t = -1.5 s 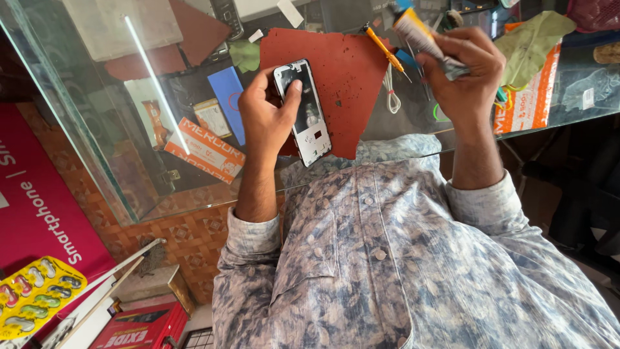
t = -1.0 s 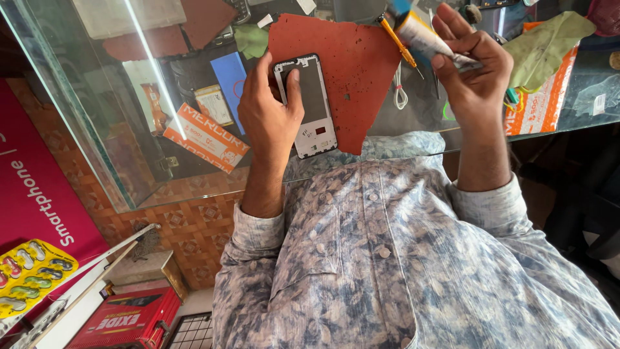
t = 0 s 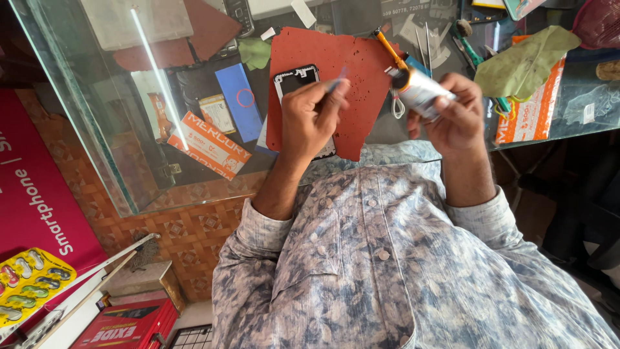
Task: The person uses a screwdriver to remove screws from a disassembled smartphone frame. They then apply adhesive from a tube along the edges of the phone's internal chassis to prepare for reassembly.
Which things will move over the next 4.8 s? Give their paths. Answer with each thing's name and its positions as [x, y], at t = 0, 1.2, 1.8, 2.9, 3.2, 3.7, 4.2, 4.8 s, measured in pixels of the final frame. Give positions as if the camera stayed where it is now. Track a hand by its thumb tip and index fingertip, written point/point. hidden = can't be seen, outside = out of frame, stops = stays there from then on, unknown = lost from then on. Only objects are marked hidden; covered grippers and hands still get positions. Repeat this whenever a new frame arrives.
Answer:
smartphone frame: [298, 89] [298, 89] [298, 89] [306, 111] [307, 113] [315, 115] [318, 110] [336, 115]
yellow T-7000 adhesive tube: [424, 94] [450, 88] [378, 106] [391, 83] [382, 85] [359, 91] [370, 79] [356, 84]
left hand: [344, 88]/[347, 79] [356, 85]/[336, 49] [360, 101]/[359, 83] [322, 96]/[267, 70] [316, 98]/[274, 77] [307, 90]/[296, 70] [310, 94]/[293, 72] [329, 107]/[324, 91]
right hand: [445, 101]/[440, 99] [463, 106]/[467, 90] [409, 118]/[406, 82] [404, 95]/[402, 66] [387, 100]/[387, 72] [360, 104]/[360, 84] [377, 93]/[378, 64] [356, 112]/[360, 114]

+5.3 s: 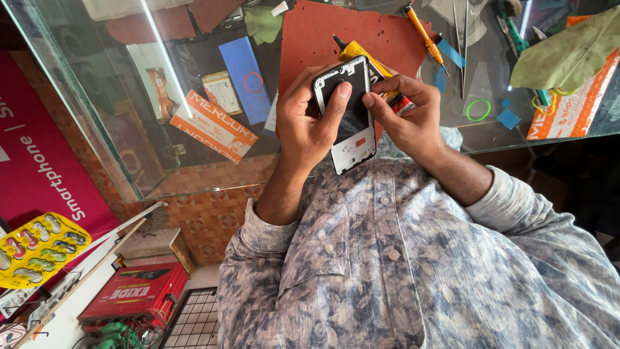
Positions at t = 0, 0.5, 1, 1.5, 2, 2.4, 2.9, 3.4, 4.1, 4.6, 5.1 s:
smartphone frame: [348, 114] [344, 113] [326, 112] [320, 106] [337, 127] [344, 138] [327, 114] [342, 120] [343, 113] [340, 114] [330, 112]
yellow T-7000 adhesive tube: [376, 72] [373, 72] [392, 66] [405, 59] [405, 58] [403, 58] [392, 64] [365, 78] [369, 77] [362, 81] [378, 79]
left hand: [346, 86]/[343, 69] [337, 84]/[339, 66] [319, 72]/[317, 63] [311, 72]/[310, 61] [331, 98]/[329, 78] [342, 114]/[338, 92] [320, 78]/[320, 64] [344, 100]/[343, 72] [351, 103]/[351, 77] [348, 102]/[347, 75] [322, 74]/[317, 61]
right hand: [368, 99]/[372, 98] [364, 99]/[368, 95] [394, 76]/[398, 52] [418, 68]/[409, 51] [410, 69]/[406, 62] [409, 69]/[403, 64] [396, 75]/[391, 62] [375, 111]/[337, 104] [377, 109]/[354, 103] [366, 114]/[351, 98] [379, 91]/[379, 69]

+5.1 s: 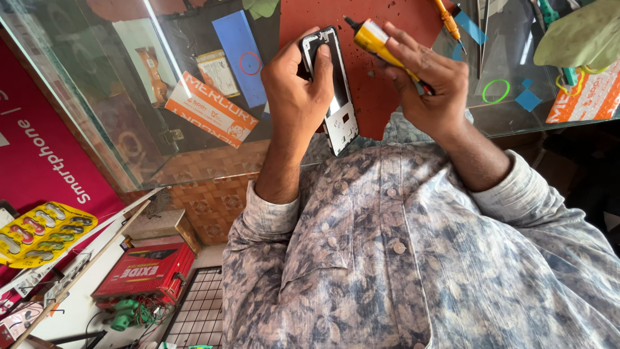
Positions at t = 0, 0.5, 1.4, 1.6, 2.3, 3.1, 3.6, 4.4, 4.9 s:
yellow T-7000 adhesive tube: [387, 51] [372, 57] [370, 59] [370, 58] [369, 58] [401, 41] [379, 54] [374, 55] [374, 55]
right hand: [388, 66]/[388, 40] [393, 74]/[378, 44] [390, 75]/[374, 47] [390, 72]/[374, 47] [390, 70]/[377, 46] [412, 52]/[415, 27] [385, 59]/[383, 31] [379, 61]/[379, 39] [377, 61]/[378, 40]

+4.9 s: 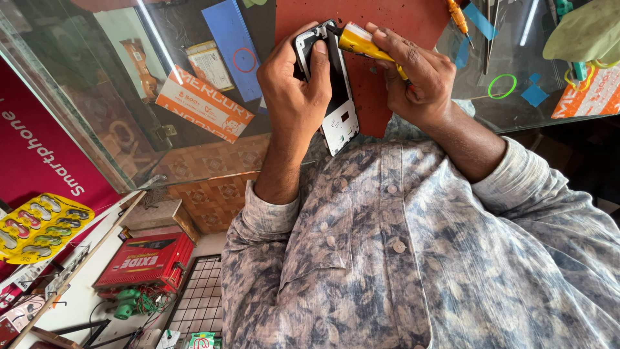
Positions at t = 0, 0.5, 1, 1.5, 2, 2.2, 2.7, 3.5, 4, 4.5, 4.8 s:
smartphone frame: [332, 87] [331, 88] [332, 88] [332, 88] [332, 88] [332, 89] [333, 89] [333, 88] [333, 88] [327, 80] [333, 74]
yellow T-7000 adhesive tube: [374, 49] [373, 49] [373, 49] [374, 48] [374, 48] [375, 48] [377, 48] [379, 48] [380, 48] [415, 30] [404, 25]
left hand: [320, 44]/[317, 27] [320, 43]/[317, 27] [320, 43]/[316, 26] [320, 43]/[317, 28] [320, 43]/[318, 27] [320, 44]/[318, 28] [321, 43]/[318, 29] [322, 42]/[317, 28] [321, 42]/[318, 28] [313, 30]/[306, 4] [319, 40]/[305, 1]
right hand: [378, 56]/[378, 35] [379, 55]/[379, 34] [378, 56]/[378, 34] [380, 55]/[379, 33] [383, 55]/[380, 32] [383, 55]/[381, 33] [385, 54]/[383, 32] [395, 55]/[389, 32] [397, 56]/[390, 32] [430, 47]/[430, 3] [402, 38]/[399, 16]

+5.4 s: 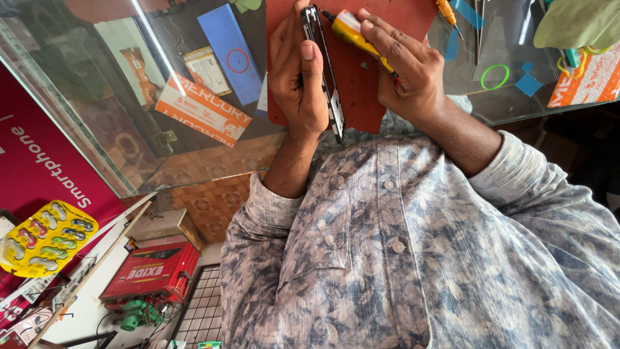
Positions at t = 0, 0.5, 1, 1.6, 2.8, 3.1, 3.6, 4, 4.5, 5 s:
yellow T-7000 adhesive tube: [361, 39] [359, 42] [360, 44] [361, 49] [364, 59] [364, 62] [366, 66] [368, 70] [370, 76] [371, 81]
right hand: [385, 55]/[367, 24] [390, 61]/[364, 29] [391, 67]/[364, 33] [391, 70]/[365, 37] [390, 75]/[368, 48] [381, 77]/[369, 51] [380, 79]/[370, 53] [395, 80]/[372, 58] [402, 90]/[375, 65] [405, 95]/[375, 70]

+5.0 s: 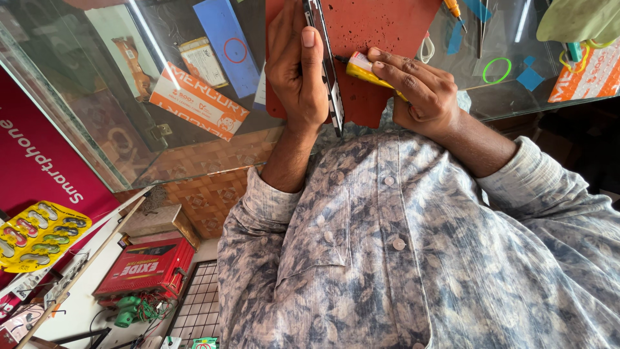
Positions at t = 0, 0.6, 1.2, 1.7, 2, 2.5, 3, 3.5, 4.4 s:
yellow T-7000 adhesive tube: [373, 73] [374, 79] [375, 85] [377, 89] [378, 91] [379, 94] [380, 99] [381, 102] [382, 110]
right hand: [407, 87]/[378, 62] [408, 90]/[378, 69] [407, 89]/[378, 75] [404, 90]/[377, 82] [404, 90]/[378, 83] [410, 94]/[380, 87] [408, 97]/[380, 91] [409, 100]/[381, 96] [407, 106]/[381, 106]

